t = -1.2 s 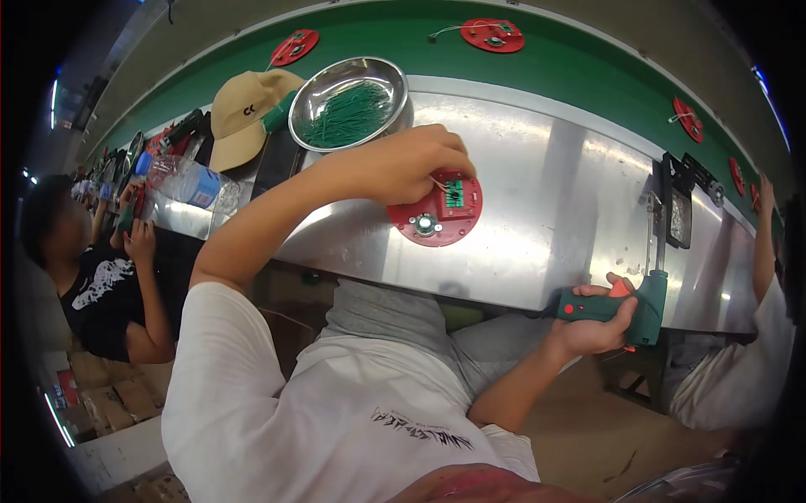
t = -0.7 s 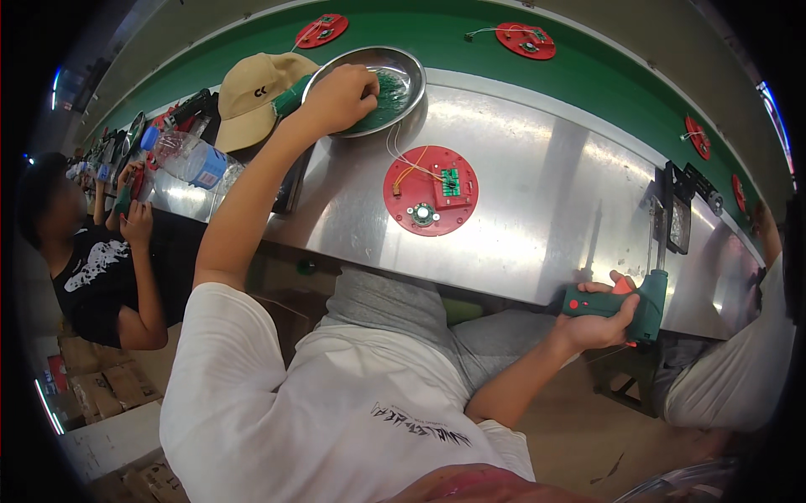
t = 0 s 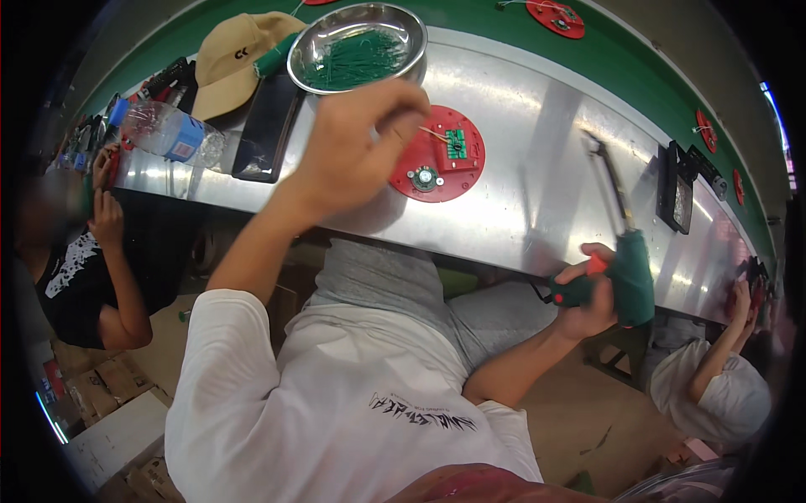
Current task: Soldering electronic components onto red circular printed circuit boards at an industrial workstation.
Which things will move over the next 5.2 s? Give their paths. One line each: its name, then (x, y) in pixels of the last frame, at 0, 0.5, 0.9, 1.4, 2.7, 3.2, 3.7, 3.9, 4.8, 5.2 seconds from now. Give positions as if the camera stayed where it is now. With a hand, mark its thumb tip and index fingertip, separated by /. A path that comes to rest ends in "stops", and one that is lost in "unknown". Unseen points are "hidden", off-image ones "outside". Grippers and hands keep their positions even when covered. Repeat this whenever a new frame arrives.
red circular board with green circuit and wires: (437, 153) (437, 153) (437, 153) (437, 153) (437, 153) (437, 153) (437, 153) (437, 153) (437, 153) (463, 148)
green soldering gun: (630, 267) (554, 246) (556, 243) (575, 246) (578, 248) (560, 251) (564, 245) (599, 256) (689, 233) (672, 246)
short green wire: hidden hidden hidden (446, 147) (431, 132) (448, 148) (449, 147) (452, 147) hidden hidden
left hand: (413, 119)/(417, 106) (430, 154)/(431, 146) (433, 155)/(432, 150) (433, 158)/(431, 153) (418, 144)/(422, 128) (434, 164)/(441, 149) (431, 163)/(440, 150) (433, 163)/(441, 150) (437, 161)/(442, 152) (461, 154)/(486, 111)
right hand: (610, 279)/(612, 242) (529, 275)/(540, 235) (525, 272)/(537, 242) (545, 274)/(552, 236) (551, 275)/(564, 232) (533, 282)/(544, 239) (538, 275)/(544, 234) (570, 280)/(576, 236) (672, 245)/(646, 210) (663, 249)/(642, 221)

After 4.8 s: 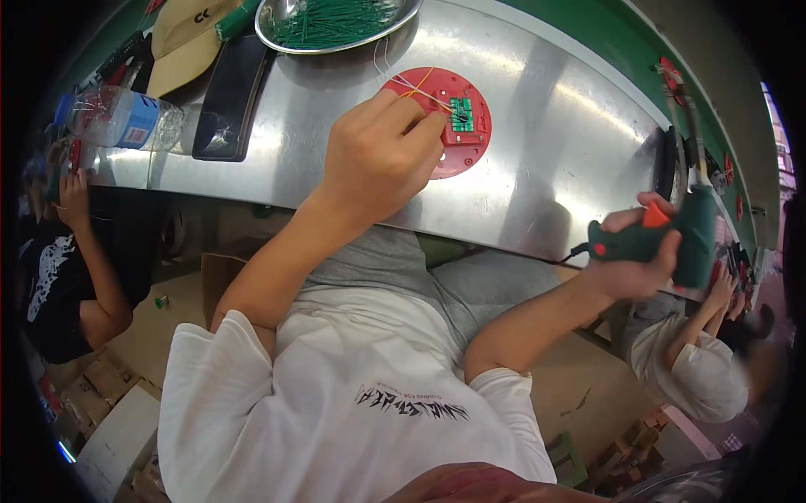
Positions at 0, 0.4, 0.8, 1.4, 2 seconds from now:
red circular board with green circuit and wires: (436, 122) (469, 122) outside stops
green soldering gun: (694, 229) (671, 235) (669, 251) stops
red circular board with green circuit and wires: hidden outside outside (518, 84) (439, 114)
left hand: (431, 131)/(438, 121) (458, 123)/(489, 77) outside (527, 55)/(531, 44) (352, 1)/outside
right hand: (676, 238)/(652, 198) (662, 237)/(642, 205) (661, 249)/(647, 217) (658, 247)/(648, 218) (658, 239)/(647, 211)

